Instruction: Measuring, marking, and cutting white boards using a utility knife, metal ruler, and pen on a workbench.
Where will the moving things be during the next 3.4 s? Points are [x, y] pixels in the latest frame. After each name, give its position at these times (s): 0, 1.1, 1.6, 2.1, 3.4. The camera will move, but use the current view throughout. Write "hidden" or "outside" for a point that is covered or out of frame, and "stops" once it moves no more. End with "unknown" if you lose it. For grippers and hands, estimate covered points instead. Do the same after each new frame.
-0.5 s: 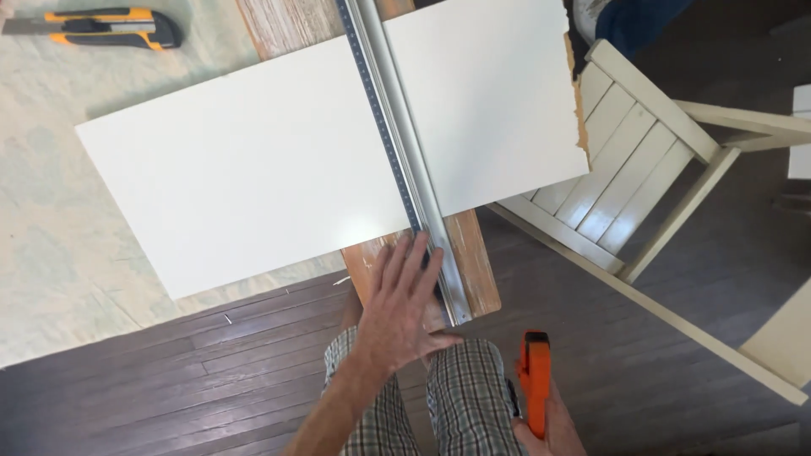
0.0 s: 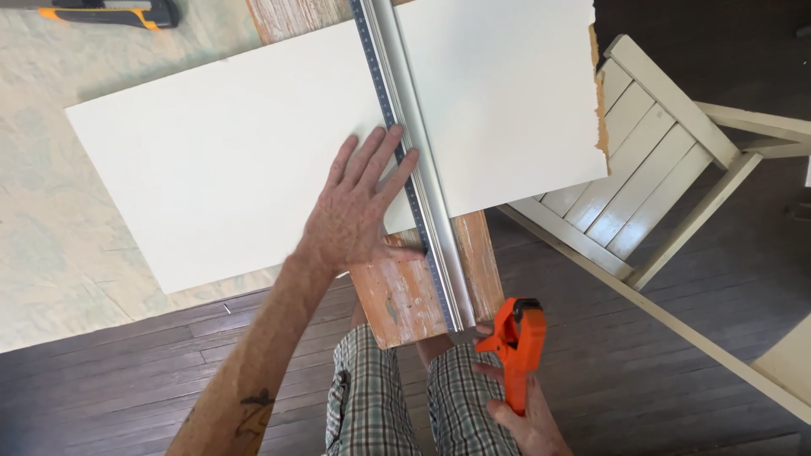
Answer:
orange spring clamp: [518, 348] [515, 361] [511, 392] [507, 418] [466, 343]

